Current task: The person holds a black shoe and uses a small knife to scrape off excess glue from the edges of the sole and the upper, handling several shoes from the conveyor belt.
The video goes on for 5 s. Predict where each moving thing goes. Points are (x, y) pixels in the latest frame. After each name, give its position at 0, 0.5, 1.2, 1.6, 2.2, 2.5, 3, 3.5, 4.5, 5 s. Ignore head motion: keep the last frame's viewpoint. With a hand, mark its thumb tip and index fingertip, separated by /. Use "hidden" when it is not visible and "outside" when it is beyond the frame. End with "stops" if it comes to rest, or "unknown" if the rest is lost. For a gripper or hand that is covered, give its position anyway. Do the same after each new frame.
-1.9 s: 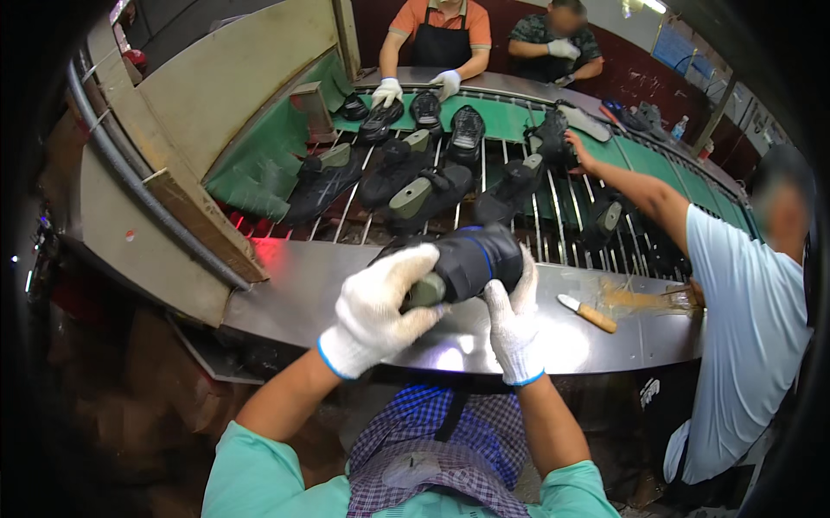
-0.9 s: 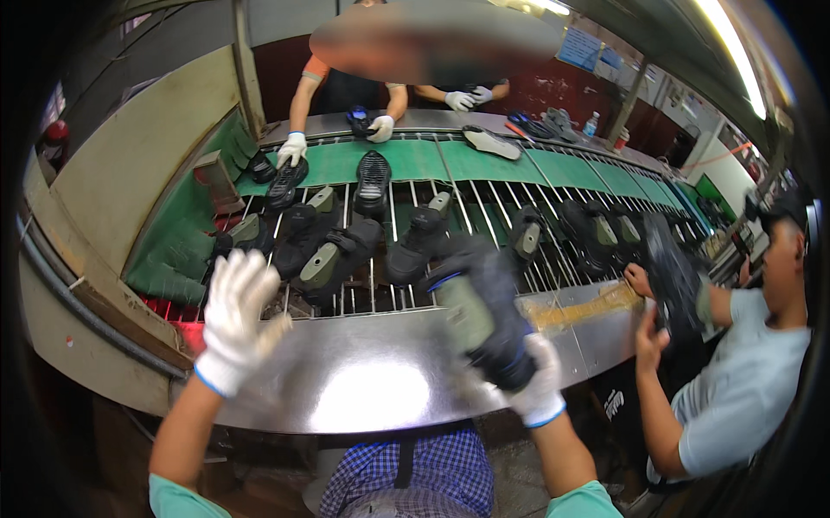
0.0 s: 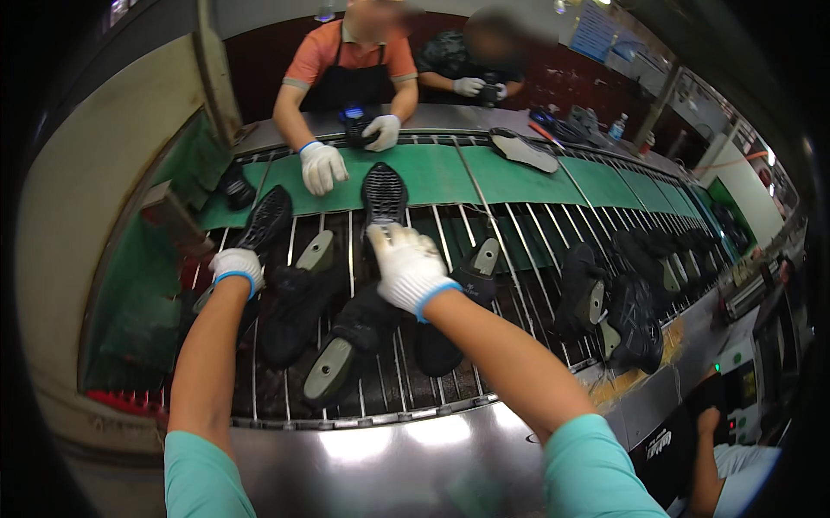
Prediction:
black and blue sole: (384, 203) (403, 206) (394, 463) outside outside outside outside outside outside outside
black and blue sole: (265, 227) (263, 221) (234, 490) stops
black shoe upper on a last: (580, 291) (580, 291) (580, 291) (580, 291) (606, 310) (549, 505) outside outside outside outside
left hand: (255, 281)/(242, 270) (255, 234)/(251, 238) outside outside/(332, 509) (368, 478)/(334, 441) (382, 410)/(367, 391) outside outside outside outside
right hand: (391, 273)/(379, 235) (376, 251)/(380, 244) (405, 509)/(401, 495) (514, 358)/(545, 323) (635, 329)/(610, 312) (563, 497)/(515, 499) outside outside outside outside

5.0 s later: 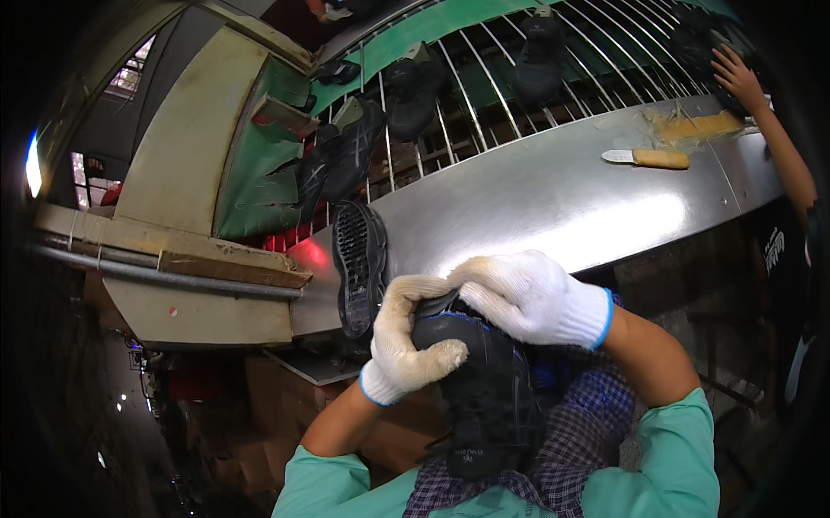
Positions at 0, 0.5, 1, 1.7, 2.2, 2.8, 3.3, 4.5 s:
black and blue sole: (473, 308) (488, 286) (483, 314) (497, 314) (538, 264) (546, 294) (559, 292) (559, 312)
black shoe upper on a last: (490, 386) (514, 346) (491, 374) (475, 380) (506, 390) (506, 389) (489, 410) (525, 392)
left hand: (467, 357)/(437, 280) (455, 333)/(453, 265) (432, 341)/(431, 278) (434, 322)/(437, 274) (510, 264)/(521, 239) (542, 307)/(530, 271) (546, 310)/(532, 287) (533, 383)/(560, 329)
right hand: (469, 298)/(455, 279) (531, 309)/(515, 267) (527, 365)/(493, 321) (520, 347)/(510, 302) (515, 330)/(530, 240) (565, 292)/(575, 218) (564, 344)/(556, 273) (585, 325)/(595, 251)

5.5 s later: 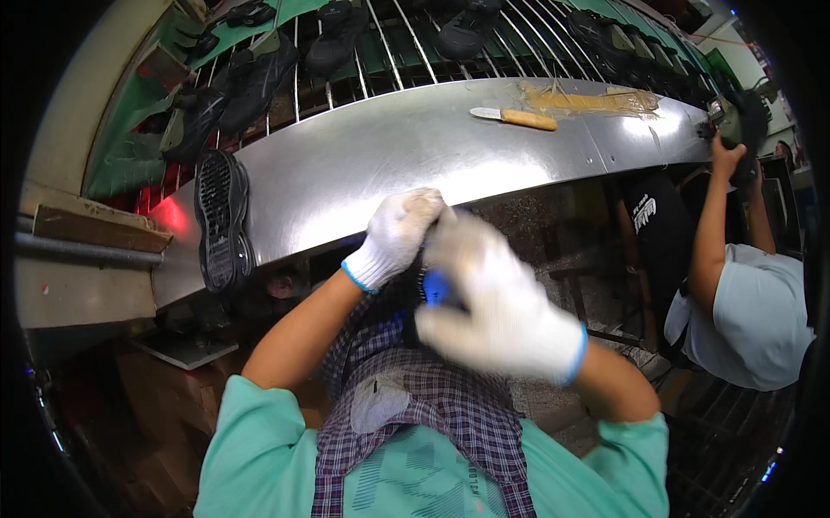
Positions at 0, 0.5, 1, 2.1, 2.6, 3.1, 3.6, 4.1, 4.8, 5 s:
black and blue sole: (434, 282) (452, 318) (451, 321) (453, 318) (477, 69) (480, 173) (443, 203) (380, 147) (345, 136) (349, 139)
black shoe upper on a last: (409, 311) (429, 252) (432, 265) (417, 278) (445, 133) (459, 211) (415, 237) (359, 186) (356, 172) (365, 164)
small knife with wooden handle: (515, 118) (515, 118) (515, 118) (515, 118) (515, 118) (515, 118) (515, 118) (515, 118) (383, 153) (358, 169)
left hand: (435, 200)/(447, 225) (462, 379)/(449, 298) (447, 345)/(425, 302) (369, 311)/(366, 216) (460, 214)/(424, 109) (508, 275)/(524, 253) (455, 338)/(475, 321) (418, 249)/(437, 231) (340, 199)/(320, 133) (342, 197)/(325, 137)
right hand: (437, 310)/(443, 257) (438, 351)/(458, 325) (456, 366)/(459, 294) (441, 319)/(428, 271) (510, 108)/(530, 67) (535, 224)/(547, 193) (463, 242)/(489, 242) (402, 128)/(404, 142) (410, 178)/(410, 158) (390, 199)/(389, 184)

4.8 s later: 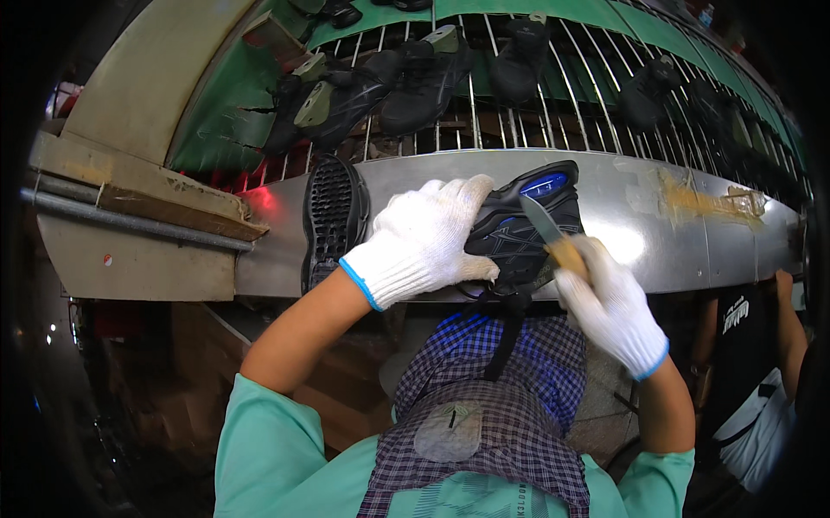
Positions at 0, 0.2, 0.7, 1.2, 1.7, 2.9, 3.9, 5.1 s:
black and blue sole: (508, 197) (511, 201) (500, 217) (424, 137) (446, 233) (486, 180) (494, 173) (464, 183)
black shoe upper on a last: (512, 243) (523, 237) (516, 259) (463, 210) (466, 274) (504, 219) (496, 220) (484, 217)
small knife with wooden handle: (555, 242) (519, 246) (605, 278) (502, 373) (421, 356) (492, 251) (520, 219) hidden
left hand: (487, 268)/(479, 183) (488, 266)/(483, 188) (483, 290)/(497, 201) (421, 185)/(384, 124) (407, 299)/(366, 259) (474, 270)/(446, 183) (503, 227)/(482, 148) (445, 274)/(386, 241)
right hand: (568, 271)/(570, 243) (537, 282)/(540, 264) (560, 289)/(565, 279) (477, 337)/(514, 236) (445, 352)/(430, 331) (500, 274)/(512, 291) (531, 243)/(538, 237) (533, 202)/(527, 134)

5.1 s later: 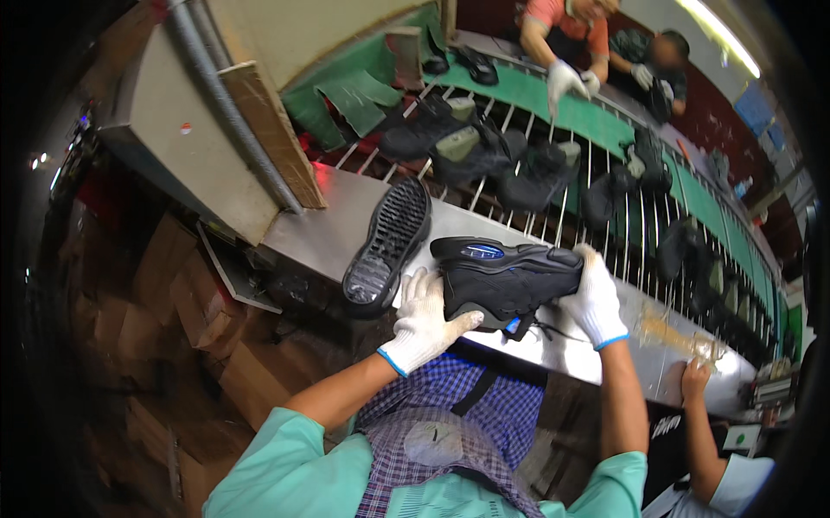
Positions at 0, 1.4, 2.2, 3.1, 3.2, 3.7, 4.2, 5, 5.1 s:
black and blue sole: (503, 254) (661, 242) (661, 242) (661, 242) (661, 242) hidden hidden hidden hidden
black and blue sole: (386, 246) (386, 246) (386, 246) (412, 287) (404, 287) (408, 317) (443, 329) (500, 350) (499, 356)
black shoe upper on a last: (506, 287) (641, 232) (641, 232) (641, 232) (641, 232) hidden hidden hidden hidden
black shoe upper on a last: (677, 246) (688, 241) (602, 327) (536, 391) (519, 387) (466, 374) (512, 391) (498, 410) (499, 415)
left hand: (473, 318)/(438, 270) (457, 304)/(449, 277) (457, 252)/(467, 228) (441, 229)/(449, 226) (428, 231)/(436, 227) (430, 266)/(439, 261) (453, 268)/(464, 256) (492, 380)/(519, 334) (483, 408)/(521, 340)
right hand: (559, 294)/(580, 244) (676, 246)/(695, 264) (634, 301)/(633, 293) (461, 380)/(469, 371) (494, 382)/(507, 372) (512, 354)/(510, 353) (551, 403)/(576, 384) (523, 413)/(488, 390) (520, 414)/(485, 396)

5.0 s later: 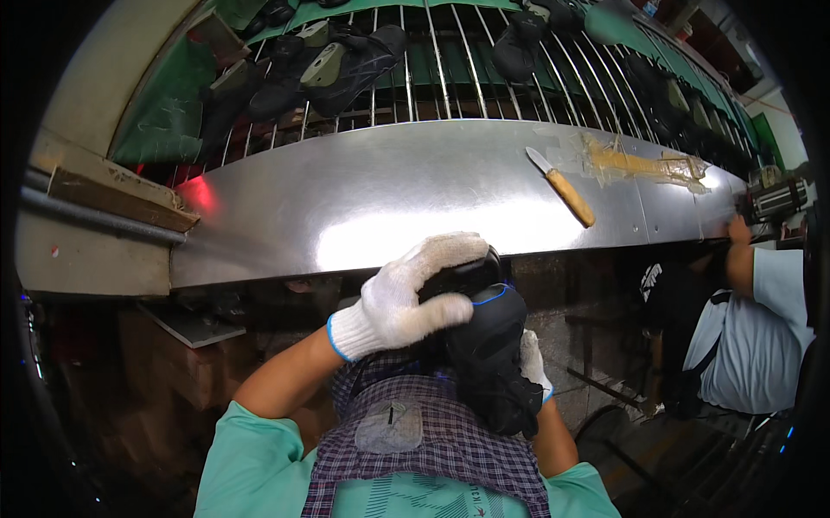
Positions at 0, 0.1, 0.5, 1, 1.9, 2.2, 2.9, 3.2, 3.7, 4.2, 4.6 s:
black and blue sole: (464, 277) (467, 286) (456, 289) (455, 287) (377, 263) (393, 275) (376, 288) (385, 302) (409, 273) (493, 312) (428, 291)
black shoe upper on a last: (493, 356) (495, 362) (484, 351) (477, 354) (389, 358) (378, 342) (373, 357) (373, 369) (386, 352) (503, 375) (440, 382)
left hand: (468, 322)/(476, 250) (473, 364)/(482, 257) (464, 368)/(475, 269) (459, 360)/(463, 272) (377, 322)/(353, 232) (350, 305)/(355, 236) (327, 323)/(335, 244) (326, 333)/(332, 247) (369, 310)/(378, 238) (436, 372)/(433, 312) (444, 291)/(435, 255)

